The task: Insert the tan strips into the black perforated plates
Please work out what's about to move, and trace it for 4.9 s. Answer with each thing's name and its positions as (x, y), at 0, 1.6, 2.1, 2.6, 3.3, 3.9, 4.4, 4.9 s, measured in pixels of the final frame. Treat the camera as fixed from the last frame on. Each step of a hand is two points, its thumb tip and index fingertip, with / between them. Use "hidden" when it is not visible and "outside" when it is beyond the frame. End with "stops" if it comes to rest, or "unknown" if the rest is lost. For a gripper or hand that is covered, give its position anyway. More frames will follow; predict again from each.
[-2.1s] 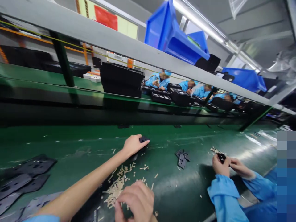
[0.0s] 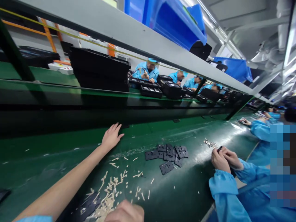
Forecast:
left hand: (121, 132)/(120, 124) (76, 130)/(75, 124) unknown
right hand: (107, 214)/(112, 219) (110, 213)/outside unknown

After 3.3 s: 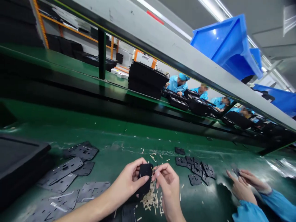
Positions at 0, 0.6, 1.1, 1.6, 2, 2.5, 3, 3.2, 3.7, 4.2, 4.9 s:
left hand: (153, 178)/(147, 174) (153, 183)/(146, 175) (151, 184)/(146, 176) (150, 182)/(146, 176) (149, 182)/(146, 176) (150, 182)/(147, 176) (150, 180)/(145, 175) (151, 180)/(145, 175) (149, 181)/(146, 175) stops

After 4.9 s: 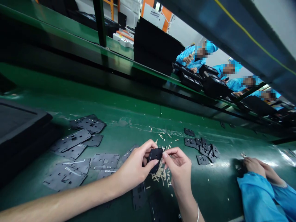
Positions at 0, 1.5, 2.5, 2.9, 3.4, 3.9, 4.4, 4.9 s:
black perforated plate: (155, 160) (161, 156) (162, 150) (146, 118) (138, 105) (144, 104) stops
left hand: (157, 159)/(157, 156) (157, 160)/(167, 146) (155, 154)/(162, 140) (140, 121)/(145, 114) (139, 110)/(142, 103) (150, 165)/(155, 152) (139, 162)/(148, 159) (163, 152)/(159, 157)
right hand: (164, 152)/(165, 155) (162, 159)/(165, 159) (161, 154)/(163, 155) (169, 152)/(166, 154) (186, 147)/(182, 148) (181, 150)/(178, 149) (186, 157)/(184, 155) (180, 151)/(178, 151)

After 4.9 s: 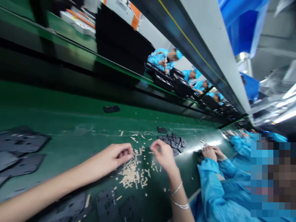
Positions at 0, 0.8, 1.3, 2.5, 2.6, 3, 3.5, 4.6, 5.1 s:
small tan strip: (151, 150) (134, 152) (136, 151) (135, 149) (133, 150) (132, 153) (133, 151) (136, 154) (137, 151)
left hand: (134, 155)/(130, 160) (138, 154)/(132, 159) (137, 150)/(136, 155) (133, 149)/(132, 156) (132, 150)/(132, 157) (128, 153)/(130, 160) (135, 148)/(129, 156) (133, 145)/(133, 148) (26, 71)/(3, 66)
right hand: (153, 149)/(152, 149) (137, 152)/(135, 151) (139, 149)/(139, 152) (143, 151)/(138, 149) (138, 154)/(133, 152) (135, 157)/(131, 155) (142, 153)/(137, 150) (138, 157)/(137, 159) (140, 152)/(139, 155)

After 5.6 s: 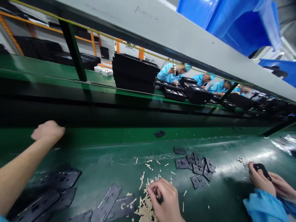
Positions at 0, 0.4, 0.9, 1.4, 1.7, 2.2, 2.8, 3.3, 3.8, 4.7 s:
black perforated plate: (62, 128) (130, 172) outside outside outside outside outside outside outside outside
small tan strip: (148, 187) (156, 183) (151, 187) (152, 189) (151, 189) (151, 188) (150, 190) (150, 190) (151, 190) hidden
left hand: (76, 123)/(71, 122) (137, 155)/(131, 157) (148, 197)/(143, 190) (147, 205)/(138, 204) (146, 204)/(139, 205) (145, 206)/(140, 208) (146, 207)/(139, 207) (146, 207)/(139, 207) (146, 209)/(139, 208) (144, 211)/(135, 216)
right hand: (153, 188)/(151, 194) (157, 185)/(157, 189) (154, 188)/(154, 190) (153, 194)/(154, 197) (152, 193)/(152, 197) (151, 193)/(152, 196) (150, 192)/(152, 195) (150, 193)/(152, 197) (152, 194)/(153, 196) (152, 196)/(154, 200)

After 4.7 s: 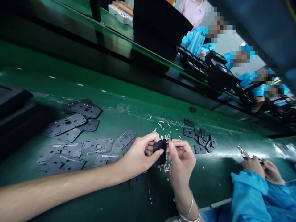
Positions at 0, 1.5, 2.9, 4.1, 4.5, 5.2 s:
black perforated plate: (160, 153) (159, 152) (161, 143) (164, 146) (168, 145) (165, 146)
left hand: (163, 151)/(155, 151) (163, 149)/(155, 148) (164, 150)/(166, 135) (167, 157)/(170, 140) (170, 160)/(171, 141) (170, 160)/(169, 142)
right hand: (171, 143)/(171, 147) (170, 141)/(171, 138) (173, 145)/(173, 148) (166, 152)/(171, 149) (164, 152)/(172, 145) (171, 145)/(170, 146)

